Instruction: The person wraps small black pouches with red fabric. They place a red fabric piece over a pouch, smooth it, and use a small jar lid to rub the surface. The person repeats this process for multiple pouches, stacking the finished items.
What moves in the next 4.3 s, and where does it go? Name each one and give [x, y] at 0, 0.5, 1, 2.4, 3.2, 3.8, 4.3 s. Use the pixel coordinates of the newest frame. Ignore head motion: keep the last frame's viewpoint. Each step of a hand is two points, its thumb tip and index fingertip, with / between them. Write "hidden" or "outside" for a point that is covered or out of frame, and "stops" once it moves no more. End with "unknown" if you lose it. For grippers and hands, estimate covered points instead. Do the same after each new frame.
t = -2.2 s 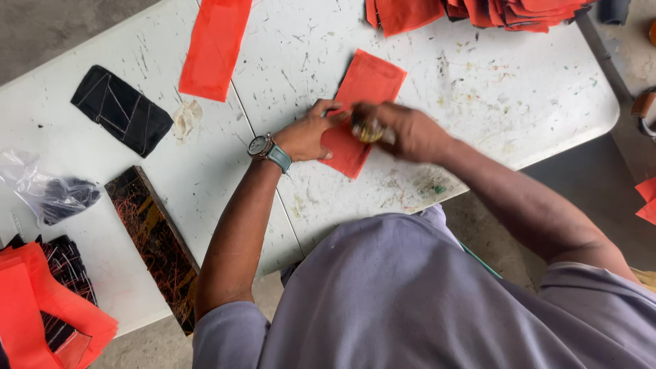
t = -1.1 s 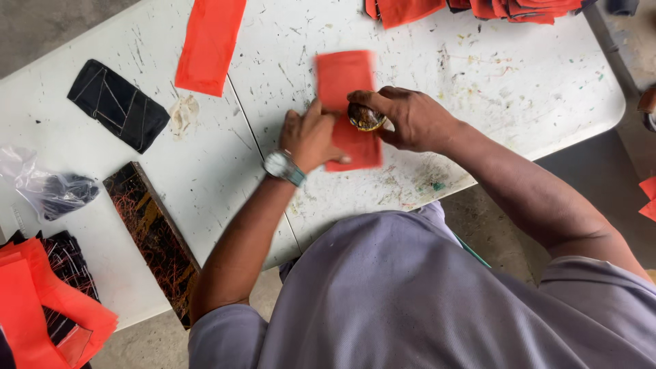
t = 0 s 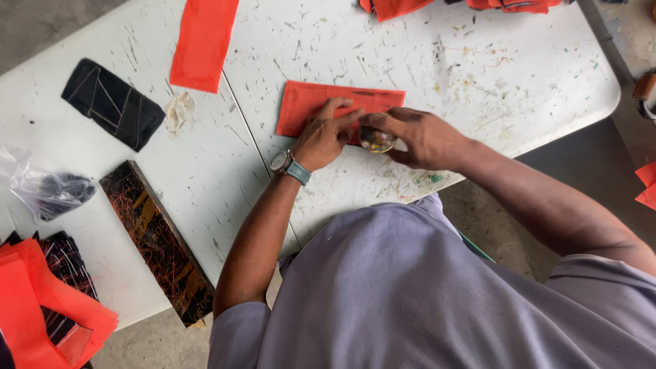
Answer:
small jar of amber glue: [377, 136] [385, 64] [406, 48] [405, 130] [393, 151] [525, 62] [516, 78]
black pouch panel with red fabric backing: [340, 113] [376, 130] [375, 120] [377, 100] [370, 105] [369, 127] [372, 102]
left hand: [352, 131]/[363, 109] [371, 139]/[366, 117] [375, 171]/[368, 118] [389, 148]/[370, 98] [378, 138]/[362, 117] [362, 170]/[369, 131] [332, 79]/[335, 71]
right hand: [390, 138]/[373, 93] [388, 91]/[374, 41] [408, 92]/[402, 48] [414, 141]/[404, 97] [407, 152]/[396, 107] [506, 92]/[584, 17] [540, 86]/[628, 34]

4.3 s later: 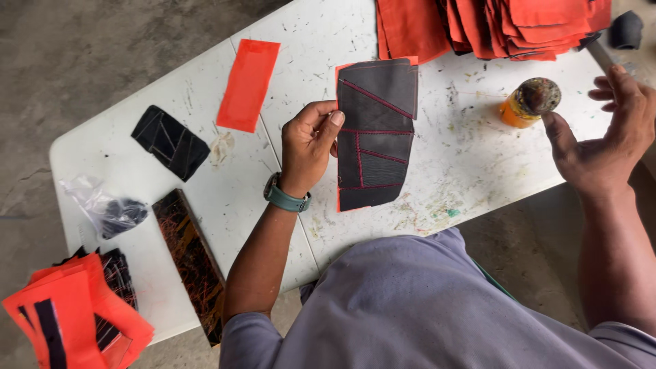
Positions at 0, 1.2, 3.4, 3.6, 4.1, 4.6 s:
black pouch panel with red fabric backing: [376, 134] [404, 8] hidden hidden hidden hidden
black stitched pouch panel: [170, 142] [170, 142] [170, 142] [170, 142] [160, 138] [301, 117]
left hand: [341, 115]/[344, 109] [263, 161]/[258, 143] [194, 103]/[187, 94] [225, 133]/[217, 129] [183, 154]/[153, 154] [292, 139]/[291, 150]
right hand: [536, 118]/[609, 70] outside [396, 45]/[394, 18] [416, 67]/[401, 47] [400, 83]/[388, 56] [406, 79]/[322, 101]

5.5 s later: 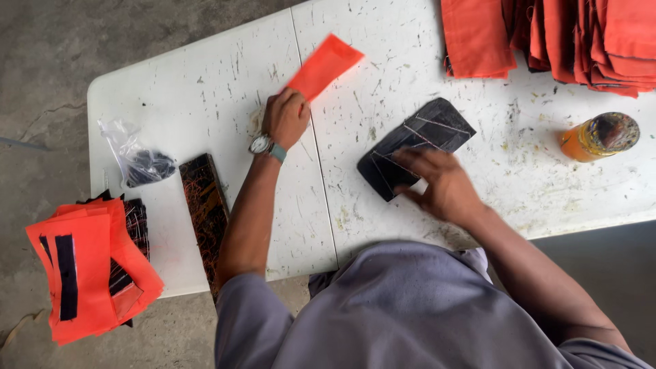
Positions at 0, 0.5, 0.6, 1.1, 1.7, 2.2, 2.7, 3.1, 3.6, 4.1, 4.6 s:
red rectangular fabric piece: [322, 70] [351, 131] [375, 141] [382, 136] [391, 126] [396, 135] [400, 138] [400, 145] stops
left hand: [308, 102]/[303, 102] [333, 106]/[335, 109] [352, 113]/[353, 115] [359, 104]/[359, 109] [376, 152]/[372, 132] [356, 153]/[348, 143] [354, 166]/[339, 148] [352, 170]/[340, 153] stops
right hand: [402, 191]/[401, 156] [422, 130]/[451, 91] [433, 115]/[471, 78] [423, 138]/[398, 130] [445, 115]/[447, 113] [452, 137]/[458, 126] [452, 146]/[473, 124] [453, 158]/[469, 129] [451, 162]/[472, 135] [452, 157]/[471, 134] [455, 157]/[472, 135]

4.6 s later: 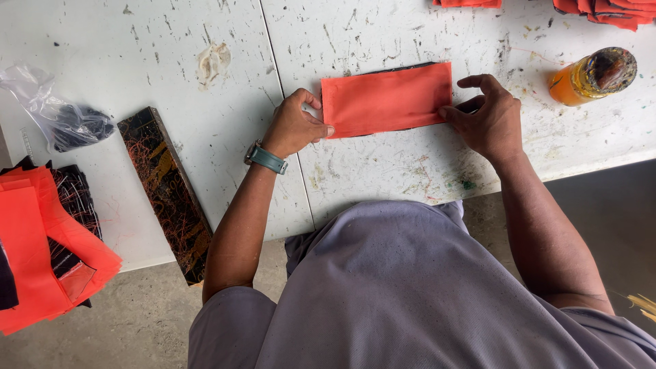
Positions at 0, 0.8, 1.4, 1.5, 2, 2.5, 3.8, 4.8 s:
left hand: [331, 131]/[316, 110] [346, 144]/[358, 132] [328, 145]/[335, 118] [315, 150]/[327, 120] [319, 147]/[331, 122] [415, 98]/[414, 58] [365, 99]/[354, 88] [350, 73]/[341, 76]
right hand: [444, 113]/[465, 87] [432, 136]/[428, 116] [426, 151]/[429, 114] [427, 150]/[434, 112] [458, 72]/[463, 61] [433, 73]/[437, 66] [439, 122]/[454, 45] [399, 63]/[401, 35]

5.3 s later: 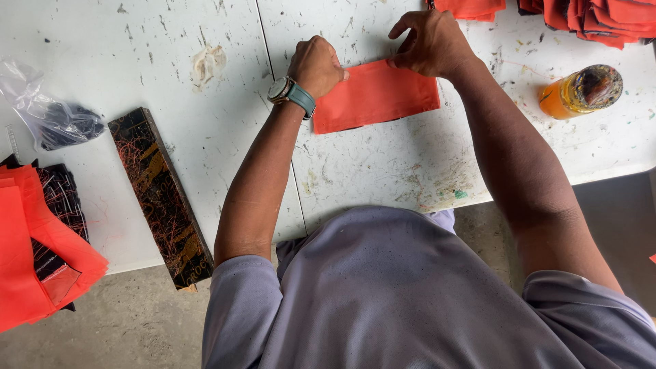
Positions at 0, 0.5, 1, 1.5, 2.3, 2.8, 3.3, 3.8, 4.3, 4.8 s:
red rectangular fabric piece: [375, 95] [376, 99] [378, 96] [376, 96] [362, 101] [361, 92] stops
left hand: [346, 76]/[332, 76] [348, 75]/[332, 58] [316, 85]/[303, 68] [315, 89]/[287, 90] [400, 99]/[400, 93] [403, 104]/[431, 80] [363, 95]/[370, 83] [353, 96]/[353, 67] [357, 100]/[349, 76] [339, 108]/[295, 70]
right hand: [396, 62]/[399, 38] [376, 69]/[378, 39] [353, 118]/[345, 87] [325, 149]/[318, 112] [413, 69]/[435, 26] [443, 43]/[452, 23] [380, 87]/[372, 70] [360, 102]/[365, 58] [375, 98]/[389, 56] [375, 80]/[406, 36]

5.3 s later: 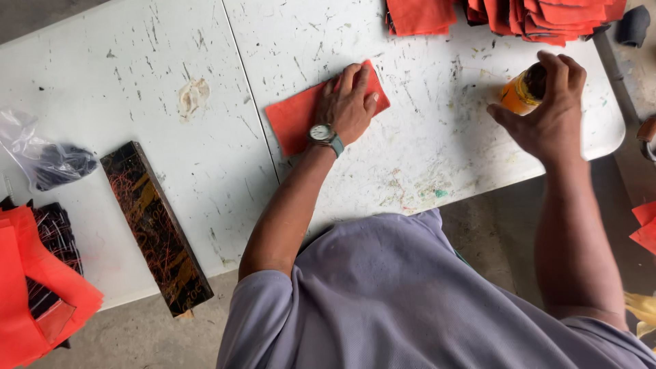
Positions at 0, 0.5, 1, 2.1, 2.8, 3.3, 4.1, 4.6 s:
small jar of amber glue: [525, 90] [364, 84] [368, 81] [388, 54] [388, 60] [388, 77] [396, 63] [392, 84]
red rectangular fabric piece: [327, 108] [325, 114] [328, 117] [355, 101] [359, 89] [356, 85] [343, 107] [345, 105]
left hand: [374, 95]/[364, 65] [354, 119]/[352, 103] [356, 128]/[353, 101] [357, 132]/[354, 97] [350, 142]/[350, 94] [352, 136]/[349, 89] [371, 128]/[369, 98] [372, 115]/[359, 80]
right hand: [505, 102]/[547, 61] [371, 79]/[375, 35] [364, 81]/[359, 43] [379, 73]/[378, 35] [382, 89]/[379, 37] [383, 108]/[373, 65] [386, 82]/[391, 38] [388, 88]/[386, 44]

